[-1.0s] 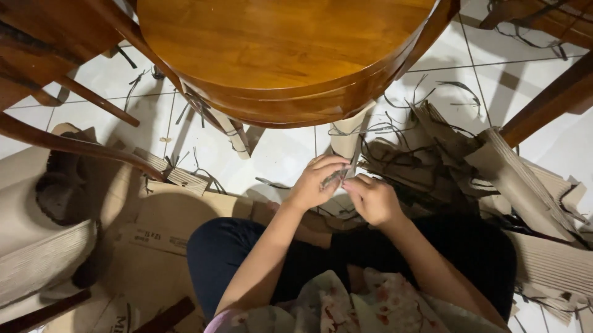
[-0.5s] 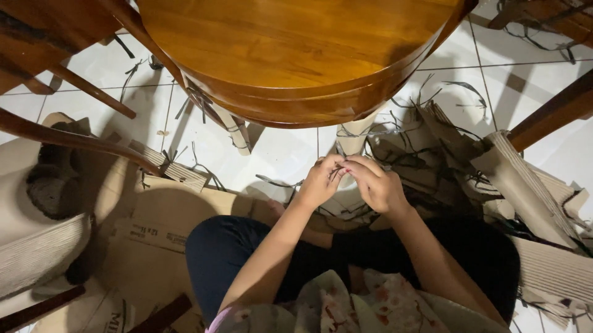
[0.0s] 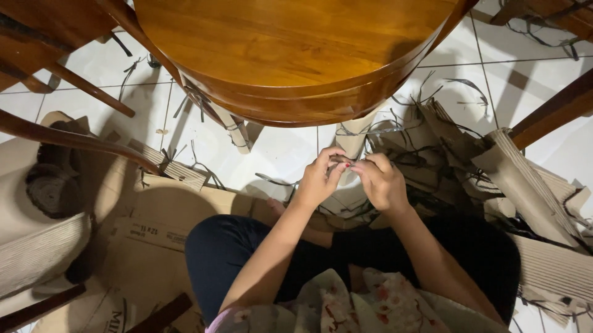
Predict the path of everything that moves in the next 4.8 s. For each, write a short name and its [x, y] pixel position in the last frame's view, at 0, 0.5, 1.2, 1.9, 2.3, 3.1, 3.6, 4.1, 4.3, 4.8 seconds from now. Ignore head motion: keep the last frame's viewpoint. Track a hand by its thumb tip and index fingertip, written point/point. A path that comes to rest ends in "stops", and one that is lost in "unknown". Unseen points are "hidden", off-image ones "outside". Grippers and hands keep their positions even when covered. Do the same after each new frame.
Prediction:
left hand: [345, 165]/[344, 155] [335, 152]/[329, 136] [347, 170]/[345, 169] [333, 156]/[340, 170] [326, 155]/[332, 167] [354, 167]/[350, 162] [342, 164]/[347, 167] [343, 156]/[344, 155] [340, 152]/[342, 152] [346, 166]/[325, 133]
right hand: [356, 169]/[358, 167] [345, 173]/[348, 173] [349, 165]/[345, 164] [349, 175]/[351, 179] [359, 164]/[368, 170] [362, 167]/[367, 171] [348, 169]/[343, 164] [356, 166]/[349, 161] stops

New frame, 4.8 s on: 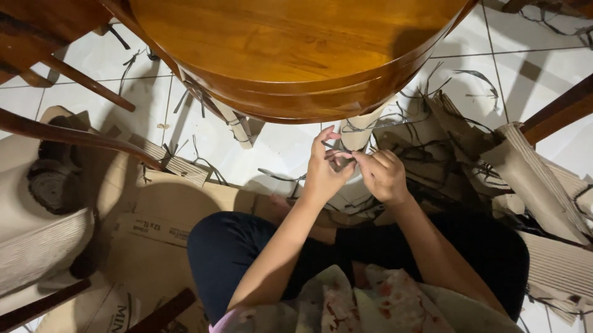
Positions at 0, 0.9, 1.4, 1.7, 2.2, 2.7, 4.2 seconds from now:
left hand: [352, 162]/[332, 128] [348, 159]/[322, 124] [350, 156]/[331, 142] [347, 164]/[329, 153] [334, 154]/[317, 156] [344, 182]/[344, 176] [399, 187]/[396, 192]
right hand: [359, 159]/[355, 155] [359, 158]/[357, 156] [355, 158]/[355, 154] [357, 161]/[355, 157] [375, 148]/[373, 147] [382, 183]/[380, 179] [390, 183]/[392, 186]

